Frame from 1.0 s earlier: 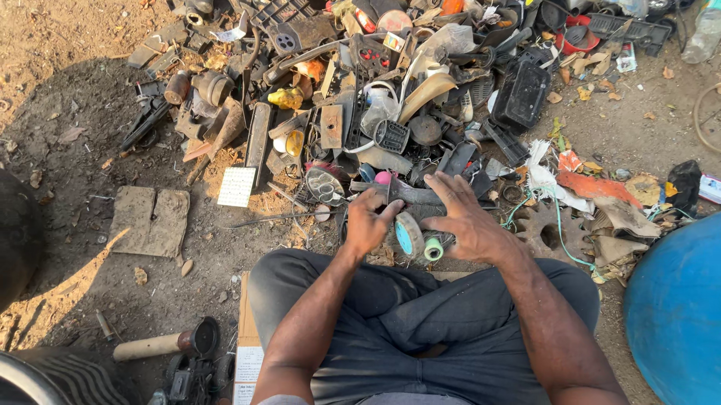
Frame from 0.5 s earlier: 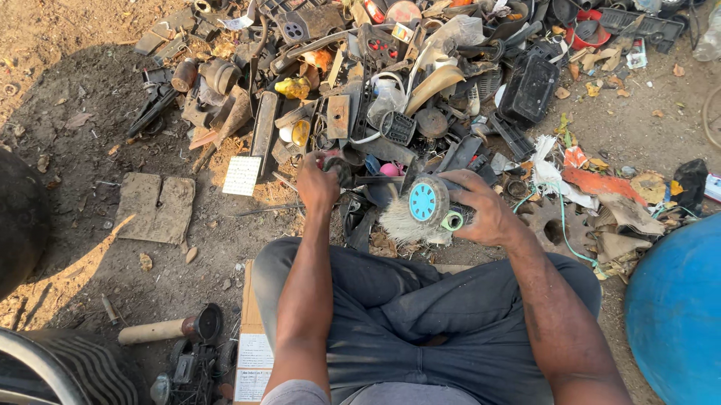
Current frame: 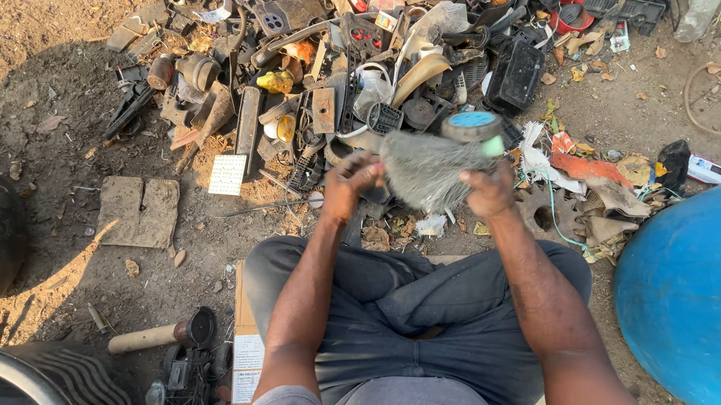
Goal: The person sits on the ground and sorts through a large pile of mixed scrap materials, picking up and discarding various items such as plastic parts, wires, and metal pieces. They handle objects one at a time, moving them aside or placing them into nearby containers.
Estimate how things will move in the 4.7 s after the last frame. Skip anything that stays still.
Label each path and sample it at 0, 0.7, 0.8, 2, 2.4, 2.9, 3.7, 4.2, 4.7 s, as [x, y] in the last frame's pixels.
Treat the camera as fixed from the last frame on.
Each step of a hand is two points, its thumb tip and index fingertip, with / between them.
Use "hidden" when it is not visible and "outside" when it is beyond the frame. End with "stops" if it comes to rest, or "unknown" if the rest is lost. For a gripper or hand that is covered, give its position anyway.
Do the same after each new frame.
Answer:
grey broom head with blue-hubbed wheel: [439, 163] [427, 186] [407, 213] [414, 192] [403, 184] [435, 194] [422, 190] [407, 199] [405, 205]
flat black plastic strip: hidden [305, 149] [320, 148] [387, 193] [422, 214] [474, 194] [450, 188] [439, 185] hidden
left hand: [371, 167]/[371, 156] [321, 160]/[322, 150] [331, 165]/[332, 156] [395, 199]/[400, 172] [401, 210]/[404, 206] [342, 127]/[341, 120] [391, 159]/[380, 152] [384, 160]/[377, 156] [377, 159]/[372, 156]
right hand: [461, 178]/[467, 145] [449, 212]/[443, 178] [430, 233]/[420, 204] [422, 228]/[408, 168] [402, 236]/[394, 172] [448, 211]/[456, 157] [434, 181]/[433, 141] [425, 190]/[417, 157] [415, 188]/[407, 158]

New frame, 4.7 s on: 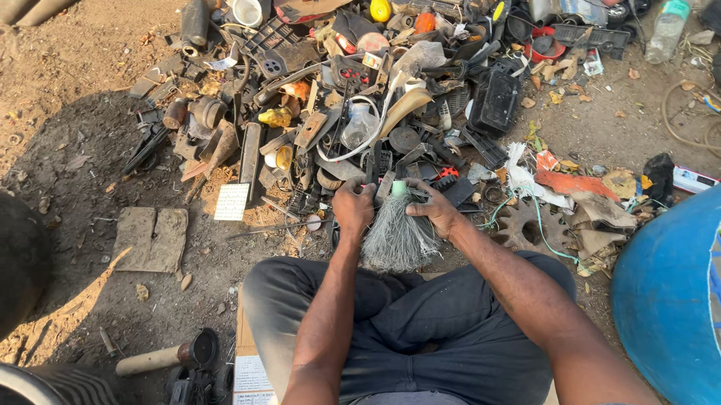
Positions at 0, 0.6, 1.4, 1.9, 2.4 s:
grey broom head with blue-hubbed wheel: [397, 225] [460, 168] [650, 101] hidden hidden
round translucent grey plastic lid: hidden hidden [414, 199] [643, 66] hidden
flat grey plastic piece: [341, 169] [341, 169] [341, 169] [341, 169] [678, 68]
left hand: [371, 184]/[367, 182] [38, 386]/[25, 390] [73, 400]/[63, 397] [329, 179]/[320, 171] [394, 179]/[374, 156]
right hand: [406, 209]/[399, 181] [497, 145]/[490, 128] [420, 196]/[427, 176] [370, 171]/[369, 166] [645, 98]/[624, 101]

